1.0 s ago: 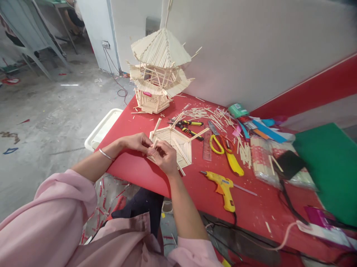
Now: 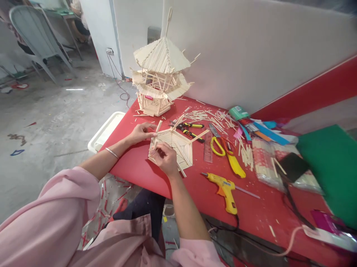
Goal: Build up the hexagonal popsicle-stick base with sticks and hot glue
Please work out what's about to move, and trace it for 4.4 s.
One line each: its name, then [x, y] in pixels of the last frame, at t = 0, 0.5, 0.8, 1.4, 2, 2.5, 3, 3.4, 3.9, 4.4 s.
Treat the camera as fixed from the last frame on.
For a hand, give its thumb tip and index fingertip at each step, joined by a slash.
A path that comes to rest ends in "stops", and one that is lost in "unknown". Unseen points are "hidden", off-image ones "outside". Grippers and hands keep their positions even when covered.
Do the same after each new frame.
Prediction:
left hand: [158, 135]/[157, 129] [160, 135]/[160, 132] [160, 135]/[159, 134] [160, 135]/[159, 134] [160, 136]/[159, 135] [156, 135]/[161, 134] [151, 129]/[158, 130] [147, 123]/[150, 124] [156, 145]/[157, 141] [160, 144]/[157, 146]

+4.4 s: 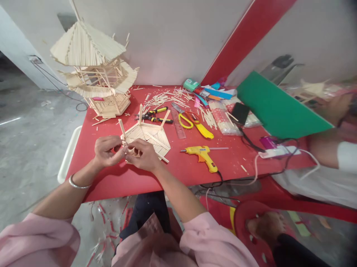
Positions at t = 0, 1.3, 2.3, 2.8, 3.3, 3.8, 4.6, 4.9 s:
clear plastic ruler: [178, 124] [139, 137] [130, 133] [129, 134] stops
left hand: [127, 146]/[125, 150] [120, 144]/[129, 148] [122, 144]/[131, 148] [121, 145]/[131, 148] [122, 147]/[132, 148] [123, 146]/[133, 148] [124, 147]/[132, 148] [126, 148]/[132, 149]
right hand: [120, 157]/[124, 152] [144, 146]/[146, 151] [135, 141]/[133, 146] stops

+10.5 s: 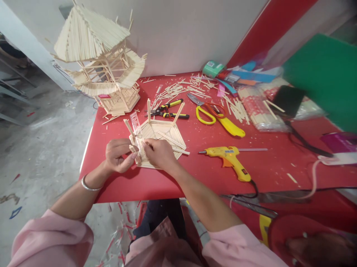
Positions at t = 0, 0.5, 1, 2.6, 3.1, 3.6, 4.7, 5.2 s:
clear plastic ruler: [138, 136] [138, 136] [138, 136] [140, 135] [141, 124] [136, 126] [157, 184] [156, 184]
left hand: [136, 151]/[139, 153] [135, 152]/[138, 153] [135, 152]/[139, 153] [136, 152]/[138, 155] [135, 153]/[134, 158] [137, 155]/[132, 159] unknown
right hand: [144, 144]/[144, 150] [145, 144]/[144, 150] [145, 144]/[144, 149] [146, 142]/[144, 149] [145, 131]/[142, 134] [139, 134]/[137, 137] [167, 186]/[164, 191] [166, 185]/[166, 191]

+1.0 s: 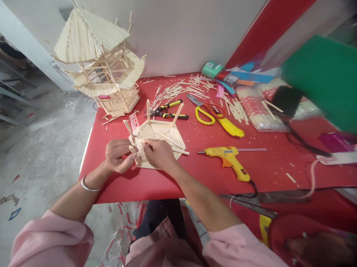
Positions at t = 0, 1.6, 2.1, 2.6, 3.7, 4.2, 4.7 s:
clear plastic ruler: [138, 136] [140, 135] [141, 125] [135, 127] [156, 184] [156, 184] [165, 191]
short wooden stick post: [135, 154] [135, 155] [134, 155] [135, 154] hidden [135, 156] [139, 169]
left hand: [135, 152]/[139, 154] [136, 152]/[138, 155] [135, 154]/[134, 158] [137, 155]/[131, 160] unknown
right hand: [144, 144]/[143, 150] [145, 143]/[144, 149] [145, 131]/[141, 134] [139, 135]/[137, 137] [166, 186]/[164, 192] [166, 186]/[166, 192] [179, 204]/[178, 212]

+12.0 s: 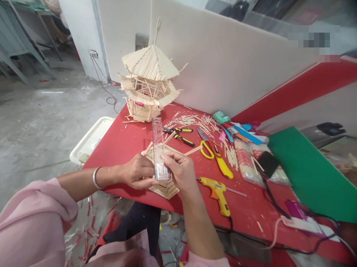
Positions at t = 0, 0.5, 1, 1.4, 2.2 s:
clear plastic ruler: [160, 148] [159, 150] [159, 149] [159, 149] [162, 157]
right hand: [161, 155]/[161, 162] [160, 155]/[161, 163] [160, 155]/[160, 162] [161, 155]/[160, 163] [163, 163]/[161, 170]

